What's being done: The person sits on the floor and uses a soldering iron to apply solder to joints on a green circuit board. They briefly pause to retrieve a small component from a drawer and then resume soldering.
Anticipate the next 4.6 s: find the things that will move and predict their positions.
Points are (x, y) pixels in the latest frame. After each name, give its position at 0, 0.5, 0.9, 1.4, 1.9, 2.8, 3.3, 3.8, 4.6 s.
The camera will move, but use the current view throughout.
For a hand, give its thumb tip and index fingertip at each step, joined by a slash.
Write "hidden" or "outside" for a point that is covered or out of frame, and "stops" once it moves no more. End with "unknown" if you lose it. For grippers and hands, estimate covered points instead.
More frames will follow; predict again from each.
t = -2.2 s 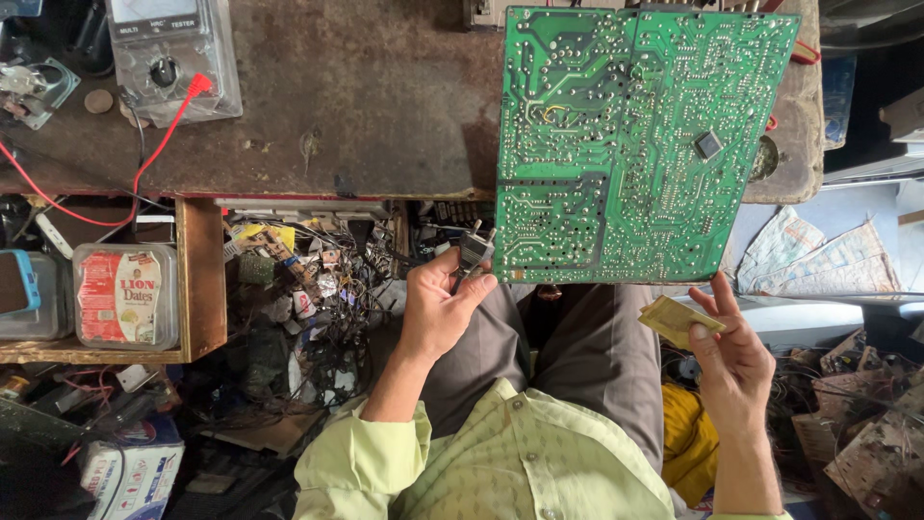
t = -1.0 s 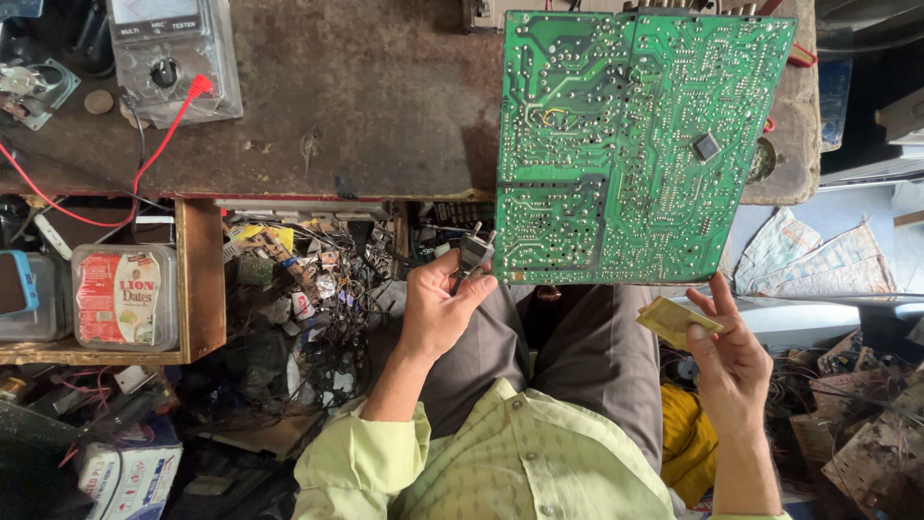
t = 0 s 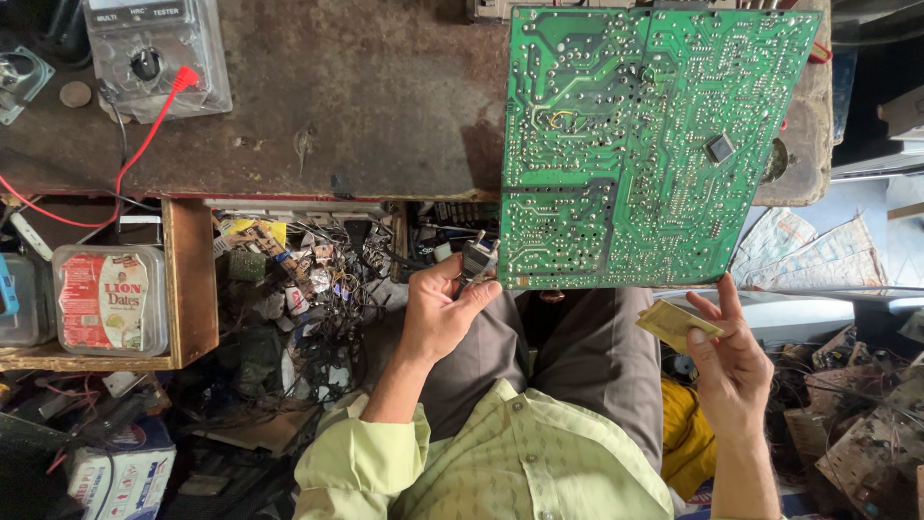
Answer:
black two-pin plug with cord: (478, 260) (477, 259) (477, 259) (477, 260) (475, 259) (481, 271) (440, 393) (553, 389) (262, 238)
folded yellowish paper: (677, 325) (676, 324) (676, 324) (676, 325) (675, 324) (677, 331) (695, 341) (716, 373) (589, 392)
left hand: (496, 284)/(496, 270) (496, 284)/(495, 270) (496, 283)/(496, 269) (496, 285)/(495, 269) (493, 282)/(495, 265) (484, 297)/(484, 274) (392, 422)/(412, 369) (540, 389)/(529, 383) (266, 245)/(273, 244)
right hand: (696, 334)/(699, 339) (695, 333)/(698, 336) (696, 333)/(699, 337) (696, 334)/(699, 340) (697, 332)/(698, 339) (698, 339)/(700, 342) (717, 351)/(719, 355) (735, 387)/(738, 369) (609, 386)/(590, 371)

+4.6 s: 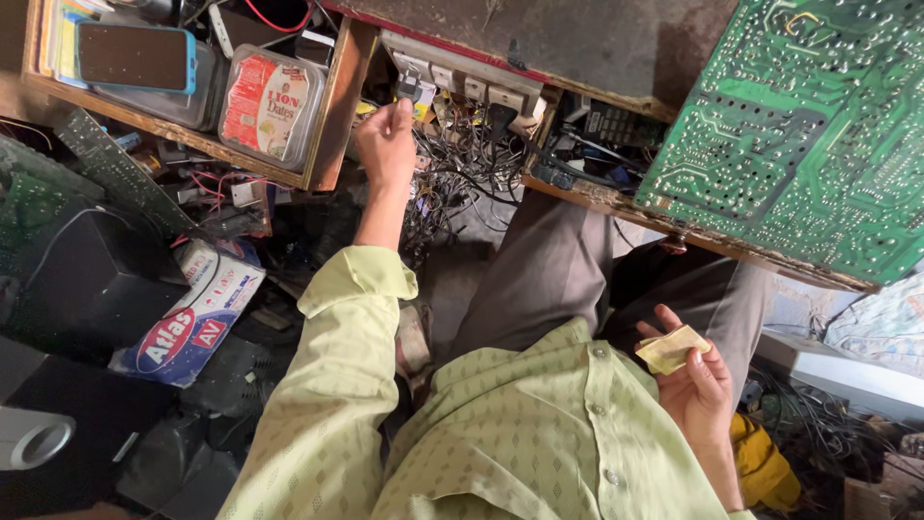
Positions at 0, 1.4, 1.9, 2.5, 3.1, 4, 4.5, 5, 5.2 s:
black two-pin plug with cord: (409, 91) (420, 120) (420, 120) (404, 106) hidden hidden (405, 100) stops
folded yellowish paper: (671, 350) (879, 375) (868, 378) (868, 404) (877, 411) (870, 411) (867, 411) stops
left hand: (405, 103)/(409, 108) (576, 276)/(584, 272) (583, 282)/(591, 280) (394, 120)/(382, 115) (403, 106)/(438, 99) (397, 107)/(434, 112) (379, 108)/(373, 114) (395, 107)/(407, 120) (391, 105)/(404, 118)
right hand: (697, 350)/(681, 330) (915, 397)/(921, 372) (898, 397)/(899, 367) (892, 429)/(905, 396) (901, 435)/(912, 403) (898, 434)/(906, 401) (899, 441)/(901, 402) (894, 437)/(900, 407) (897, 441)/(899, 409)

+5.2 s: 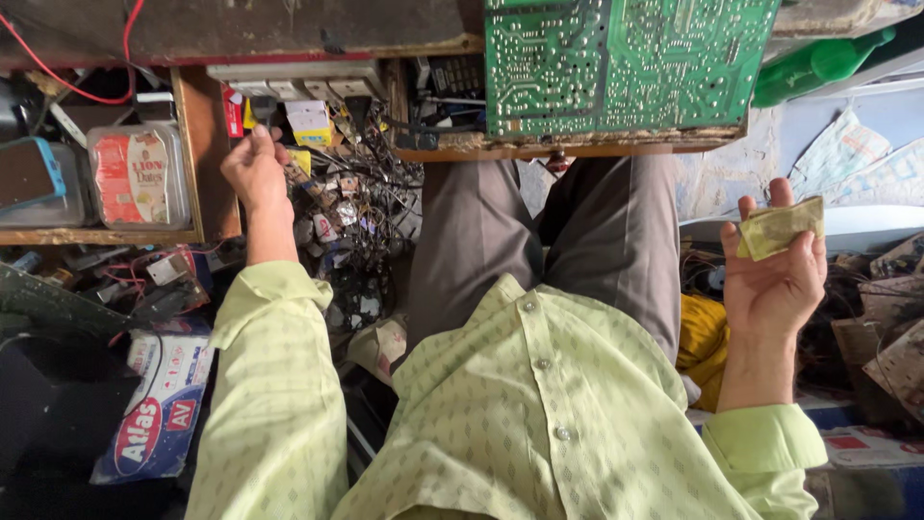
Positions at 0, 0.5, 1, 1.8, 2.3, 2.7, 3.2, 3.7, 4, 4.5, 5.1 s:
black two-pin plug with cord: (263, 107) (262, 108) (308, 202) hidden hidden hidden hidden hidden hidden hidden hidden
folded yellowish paper: (780, 228) (783, 230) (785, 226) (537, 191) (376, 206) (303, 182) (338, 138) (321, 158) (338, 162) (321, 181) (385, 70)
yellow-handled soldering iron: hidden hidden hidden hidden hidden hidden hidden hidden (757, 187) outside (869, 59)
left hand: (257, 115)/(278, 125) (260, 119)/(281, 128) (311, 201)/(327, 208) (558, 211)/(530, 129) (361, 137)/(371, 127) (334, 153)/(322, 143) (371, 111)/(361, 103) (354, 128)/(345, 123) (369, 132)/(360, 125) (352, 149)/(342, 142) (426, 39)/(416, 31)
right hand: (812, 236)/(806, 208) (816, 236)/(810, 207) (820, 233)/(814, 204) (562, 198)/(556, 191) (618, 141)/(622, 135) (561, 93)/(563, 90) (537, 99)/(539, 100) (566, 118)/(564, 123) (757, 182)/(753, 175) outside (894, 76)/(897, 57)

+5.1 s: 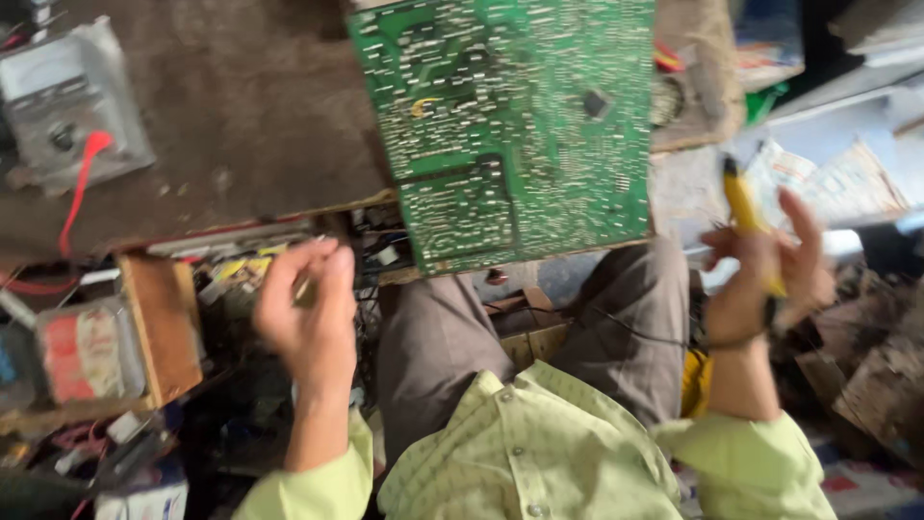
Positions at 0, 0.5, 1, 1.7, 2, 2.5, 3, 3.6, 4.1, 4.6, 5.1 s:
folded yellowish paper: (305, 290) hidden hidden hidden hidden hidden hidden hidden (361, 115) (370, 113) (377, 114)
yellow-handled soldering iron: (742, 207) (581, 218) (532, 202) (531, 202) (535, 218) (517, 213) (522, 213) (531, 212) (561, 216) (539, 221) (529, 216)
short yellow jumper wire: (420, 105) (438, 93) (437, 92) (439, 92) (430, 96) (428, 98) (430, 98) (429, 98) (418, 89) (424, 85) (429, 91)
left hand: (341, 253)/(331, 247) (412, 97)/(407, 91) (408, 93)/(399, 94) (407, 94)/(399, 96) (397, 104)/(388, 102) (395, 105)/(386, 106) (394, 111)/(389, 110) (398, 105)/(389, 105) (381, 97)/(376, 99) (393, 95)/(386, 93) (397, 97)/(393, 96)
right hand: (765, 226)/(766, 203) (596, 239)/(609, 225) (543, 222)/(547, 198) (539, 225)/(545, 203) (544, 239)/(556, 217) (528, 233)/(536, 212) (532, 231)/(540, 211) (544, 228)/(547, 208) (574, 243)/(586, 227) (555, 241)/(563, 222) (546, 232)/(550, 215)

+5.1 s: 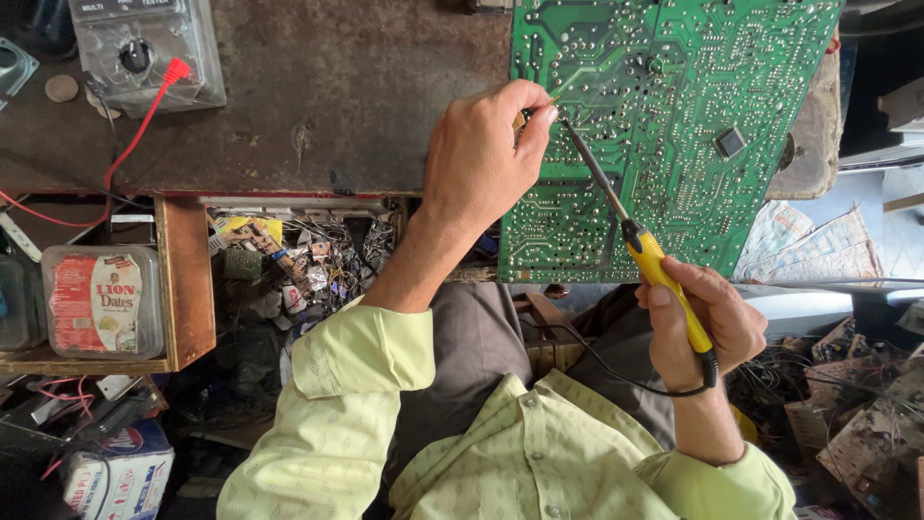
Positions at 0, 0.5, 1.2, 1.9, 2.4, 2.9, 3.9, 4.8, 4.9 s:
folded yellowish paper: (520, 121) (520, 124) (519, 128) (520, 130) (492, 126) (402, 120) hidden hidden hidden
yellow-handled soldering iron: (648, 256) (644, 254) (657, 259) (642, 256) (641, 254) (644, 255) (820, 362) hidden hidden
short yellow jumper wire: (557, 103) (556, 105) (557, 107) (555, 109) (530, 90) (433, 88) hidden (429, 107) (429, 107)
left hand: (551, 109)/(543, 105) (549, 108)/(542, 109) (550, 113)/(540, 112) (548, 118)/(539, 116) (523, 103)/(519, 102) (435, 99)/(429, 102) (339, 311)/(336, 304) (422, 274)/(395, 253) (424, 266)/(404, 250)
right hand: (666, 277)/(673, 259) (662, 275)/(668, 256) (673, 285)/(682, 266) (658, 276)/(664, 257) (656, 277)/(666, 257) (661, 279)/(670, 259) (782, 369)/(805, 354) (544, 238)/(540, 232) (538, 234)/(535, 227)

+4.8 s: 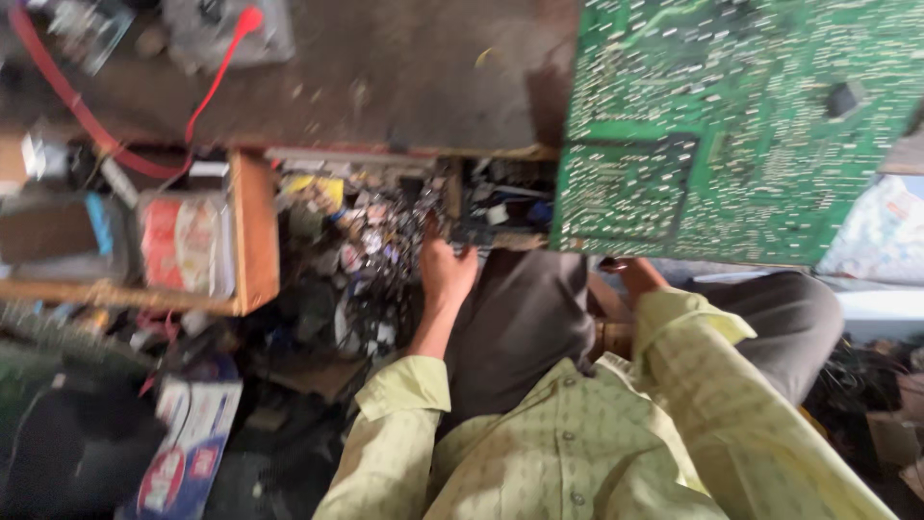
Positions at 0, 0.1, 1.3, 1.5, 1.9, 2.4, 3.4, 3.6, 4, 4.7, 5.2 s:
black two-pin plug with cord: hidden hidden hidden hidden hidden hidden (737, 433) (752, 427) (467, 330) (325, 187) (316, 183)
left hand: (471, 238)/(445, 215) (473, 231)/(454, 213) (421, 475)/(429, 466) (306, 456)/(319, 413) outside outside/(236, 435) (196, 447)/(192, 439) (322, 363)/(332, 356) (434, 362)/(439, 340) (320, 196)/(329, 200) (315, 192)/(328, 198)
right hand: (602, 209)/(599, 201) (596, 204)/(593, 196) outside/(458, 478) (512, 503)/(483, 483) outside (390, 501)/outside (692, 452)/(670, 417) (725, 451)/(694, 413) (455, 366)/(448, 327) (579, 367)/(572, 336) (592, 375)/(586, 345)

